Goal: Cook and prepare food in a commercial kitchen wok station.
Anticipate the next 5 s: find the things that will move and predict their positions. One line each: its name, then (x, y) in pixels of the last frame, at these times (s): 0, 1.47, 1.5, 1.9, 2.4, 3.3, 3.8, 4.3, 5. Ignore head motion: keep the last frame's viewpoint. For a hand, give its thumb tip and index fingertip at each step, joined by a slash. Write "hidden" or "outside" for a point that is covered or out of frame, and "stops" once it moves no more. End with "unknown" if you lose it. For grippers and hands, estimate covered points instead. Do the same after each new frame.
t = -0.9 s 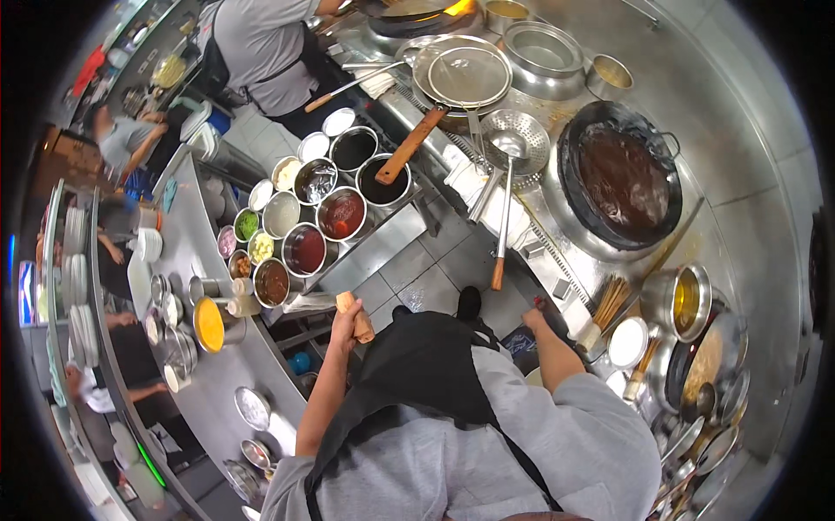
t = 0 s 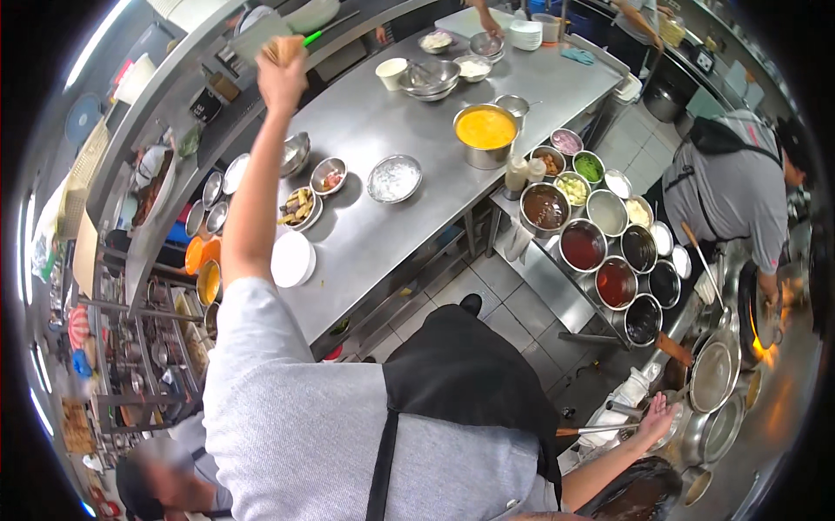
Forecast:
folded orange cloth: (283, 51) (253, 75) (253, 75) (253, 75) (253, 75) hidden hidden hidden hidden
steel bowl with white powder: (394, 178) (366, 149) (366, 151) (357, 145) (345, 143) hidden hidden hidden hidden
shallow steel bowl: hidden (339, 78) (339, 78) (339, 78) (412, 133) (628, 366) (693, 418) stops
orange rectangular piece of food: hidden (340, 78) (340, 78) (340, 78) (414, 136) (625, 370) (683, 406) (670, 416) (696, 447)
long steel ladle with wooden grip: (611, 427) hidden hidden hidden hidden (622, 429) (652, 485) (678, 464) (688, 461)
left hand: (302, 47)/(273, 46) (369, 166)/(371, 163) (370, 167)/(371, 165) (365, 157)/(359, 154) (409, 147)/(409, 151) (604, 326)/(603, 324) (698, 382)/(698, 379) (683, 404)/(690, 401) (687, 407)/(690, 408)
right hand: (679, 401)/(668, 399) (530, 272)/(541, 269) (529, 270)/(543, 266) (526, 285)/(528, 286) (541, 284)/(539, 287) (580, 428)/(569, 424) (573, 472)/(575, 467) (601, 452)/(601, 447) (587, 458)/(588, 453)

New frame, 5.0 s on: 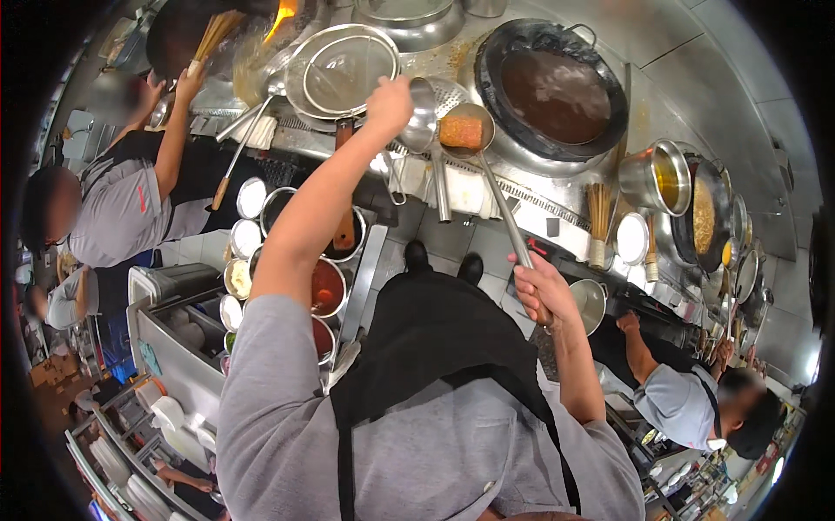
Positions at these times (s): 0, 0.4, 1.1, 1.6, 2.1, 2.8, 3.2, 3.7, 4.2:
shallow steel bowl: (416, 115) (386, 232) (371, 458) hidden hidden hidden hidden hidden hidden
orange rectangular piece of food: (461, 130) (580, 119) (561, 106) (554, 87) (554, 87) hidden hidden hidden hidden
long steel ladle with wooden grip: (500, 202) (660, 239) (628, 182) (618, 162) (496, 212) (486, 202) stops
fine mesh skimmer with wire handle: (350, 76) (350, 76) (350, 76) (350, 76) (347, 78) (560, 87) (580, 97) stops
large mesh strainer with wooden handle: (341, 83) (341, 83) (341, 83) (341, 83) (341, 83) (341, 83) (341, 83) (357, 62) (555, 75)
left hand: (402, 92)/(401, 83) (345, 213)/(360, 198) (403, 436)/(399, 435) (400, 409)/(395, 408) (372, 126)/(381, 129) (476, 127)/(481, 107) (372, 139)/(347, 118) (349, 202)/(350, 192) (451, 111)/(455, 91)
right hand: (520, 264)/(513, 255) (620, 247)/(609, 238) (609, 185)/(610, 182) (600, 185)/(606, 167) (495, 237)/(502, 219) (523, 272)/(533, 270) (515, 328)/(513, 334) (509, 268)/(505, 272) (510, 294)/(501, 312)

